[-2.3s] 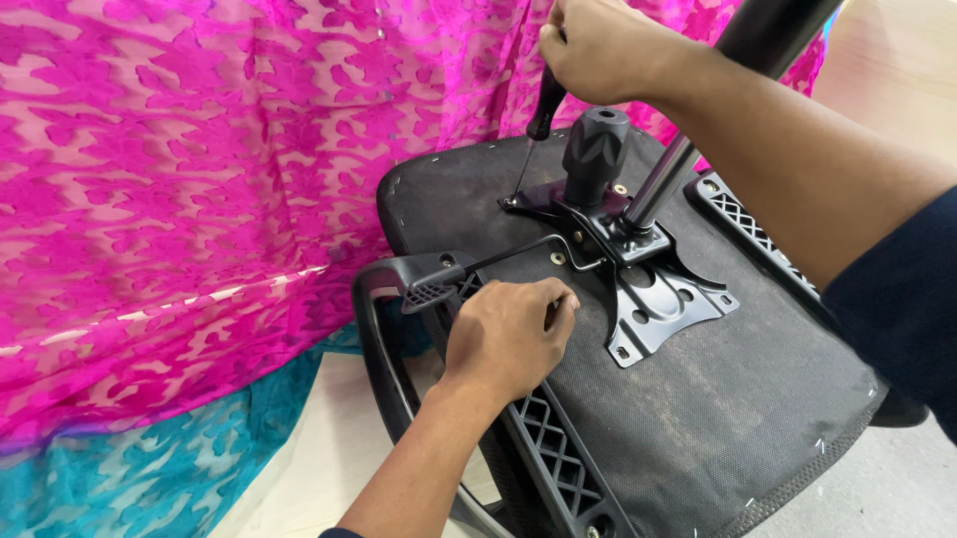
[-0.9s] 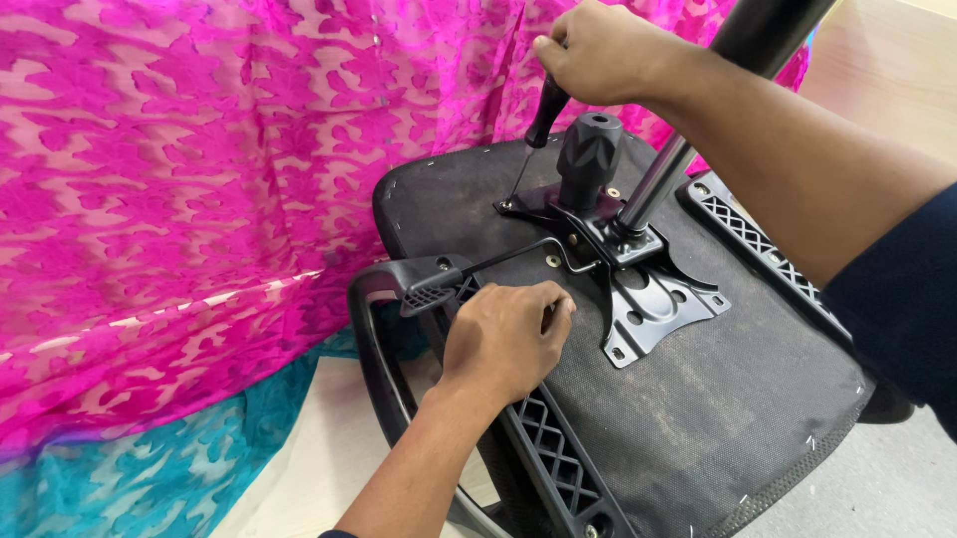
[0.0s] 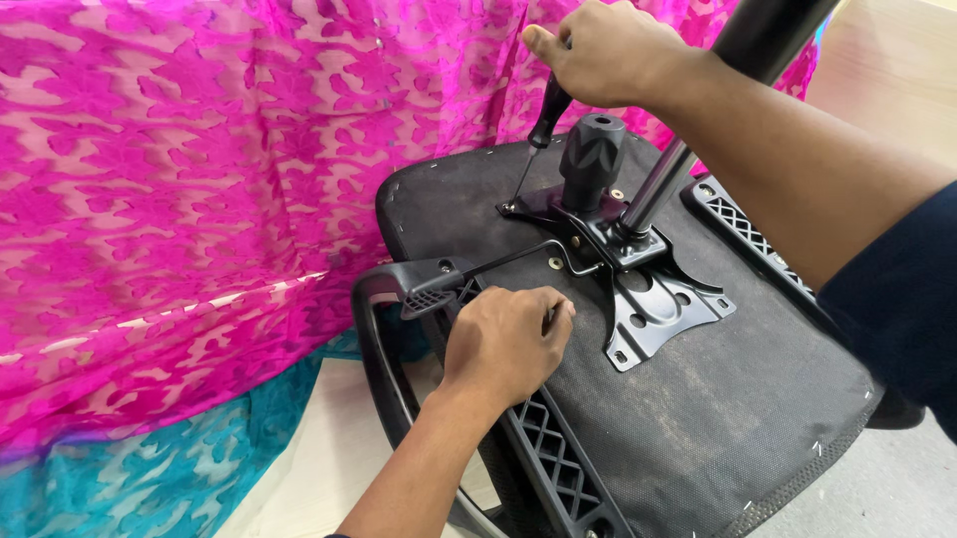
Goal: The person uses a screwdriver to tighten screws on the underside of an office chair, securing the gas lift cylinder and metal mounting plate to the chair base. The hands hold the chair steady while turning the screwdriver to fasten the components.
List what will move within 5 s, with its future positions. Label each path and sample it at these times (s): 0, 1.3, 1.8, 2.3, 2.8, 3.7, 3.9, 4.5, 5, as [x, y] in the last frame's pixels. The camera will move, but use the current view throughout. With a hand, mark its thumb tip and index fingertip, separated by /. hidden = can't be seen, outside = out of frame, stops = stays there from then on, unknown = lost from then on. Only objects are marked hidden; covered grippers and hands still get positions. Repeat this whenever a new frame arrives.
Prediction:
right hand: [533, 44]/[571, 71] [537, 47]/[553, 48] [536, 46]/[560, 54] [539, 45]/[561, 51] [535, 46]/[557, 43] [548, 45]/[558, 42] [542, 46]/[568, 65] [539, 51]/[560, 55] [541, 48]/[556, 52]

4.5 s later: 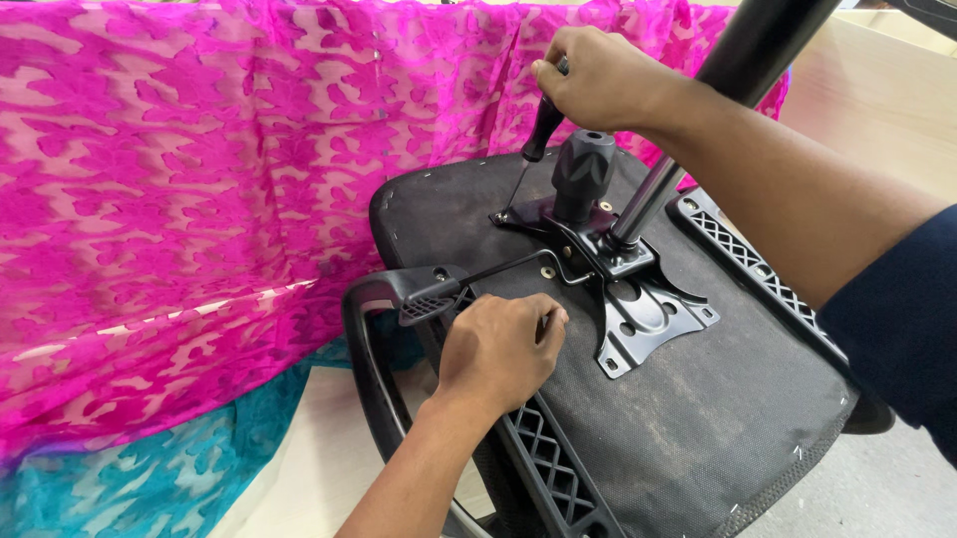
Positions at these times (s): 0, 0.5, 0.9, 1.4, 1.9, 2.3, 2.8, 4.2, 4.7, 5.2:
right hand: [534, 68]/[554, 73] [537, 66]/[550, 70] [534, 61]/[558, 80] [541, 62]/[568, 92] [545, 63]/[592, 95] [548, 67]/[565, 67] [550, 79]/[569, 77] [545, 77]/[560, 80] [546, 72]/[554, 65] [552, 74]/[565, 55]

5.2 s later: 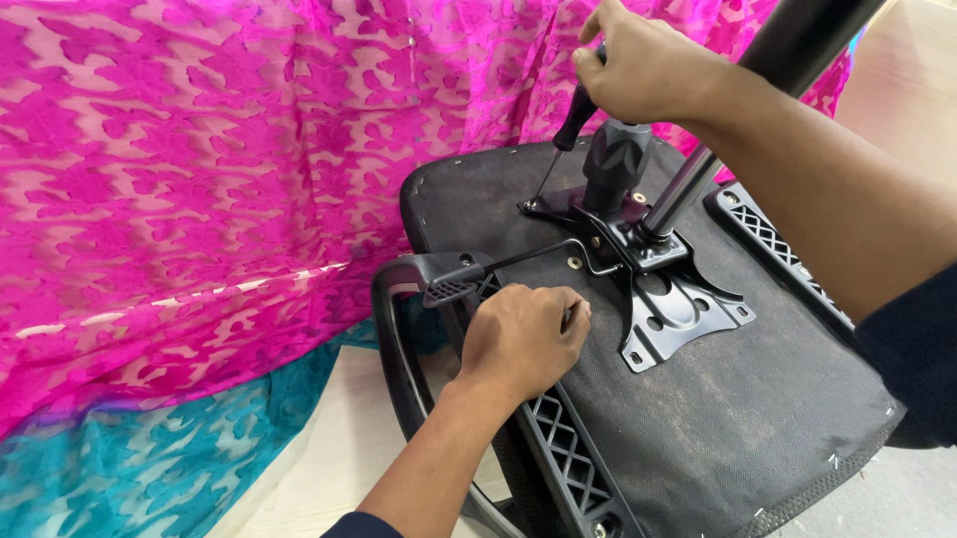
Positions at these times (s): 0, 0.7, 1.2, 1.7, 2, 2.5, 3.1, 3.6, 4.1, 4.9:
right hand: [580, 57]/[594, 36] [570, 49]/[590, 43] [587, 50]/[598, 53] [575, 48]/[592, 32] [573, 44]/[601, 61] [564, 48]/[592, 53] [577, 44]/[603, 52] [569, 50]/[591, 50] [574, 44]/[594, 38] [571, 35]/[607, 59]

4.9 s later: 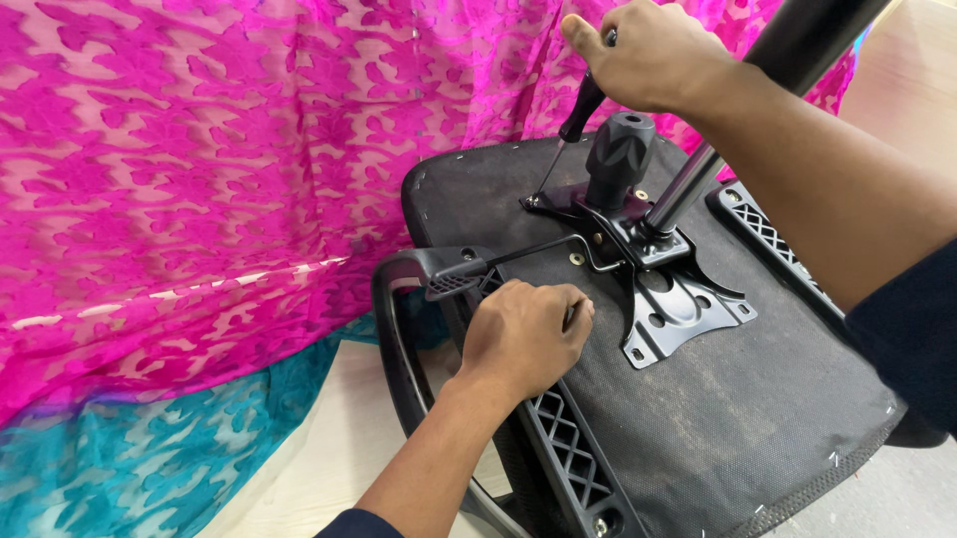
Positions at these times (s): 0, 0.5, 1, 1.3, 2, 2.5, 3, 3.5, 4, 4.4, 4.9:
right hand: [577, 34]/[612, 59] [580, 34]/[612, 64] [577, 32]/[608, 61] [591, 50]/[591, 50] [581, 47]/[618, 77] [576, 42]/[606, 65] [581, 40]/[617, 66] [568, 36]/[595, 57] [568, 40]/[598, 59] [579, 35]/[603, 56] [571, 33]/[602, 43]

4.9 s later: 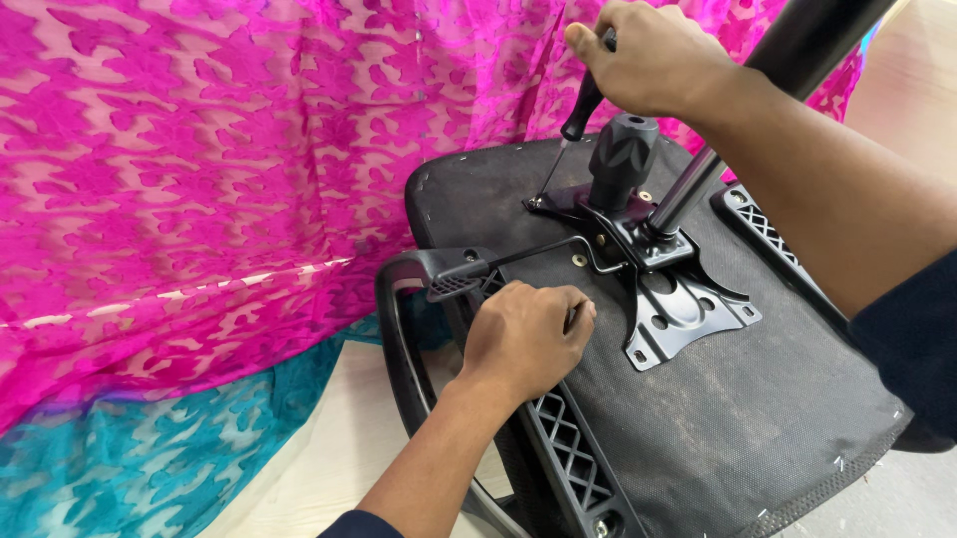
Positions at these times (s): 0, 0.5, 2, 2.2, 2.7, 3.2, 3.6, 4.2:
right hand: [575, 37]/[607, 47] [585, 42]/[633, 85] [583, 37]/[622, 71] [587, 42]/[601, 51] [594, 42]/[603, 56] [585, 45]/[602, 46] [584, 44]/[592, 46] [591, 42]/[599, 53]

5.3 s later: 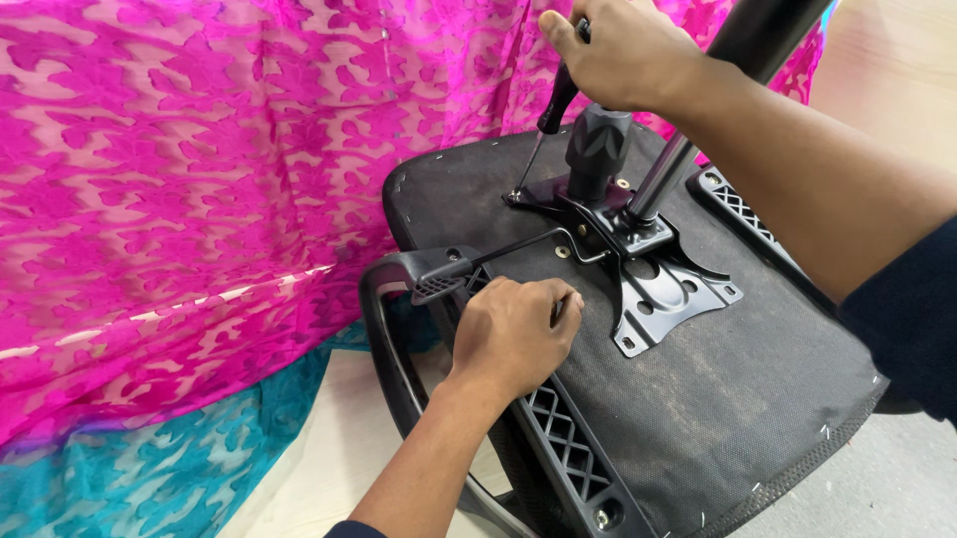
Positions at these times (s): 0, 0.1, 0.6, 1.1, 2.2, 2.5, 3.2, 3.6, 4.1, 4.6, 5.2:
right hand: [549, 25]/[581, 49] [551, 28]/[585, 65] [552, 23]/[576, 56] [550, 23]/[583, 57] [559, 41]/[556, 36] [552, 26]/[583, 54] [562, 35]/[566, 25] [556, 37]/[569, 38] [558, 28]/[580, 51] [558, 24]/[582, 60] [567, 40]/[572, 41]

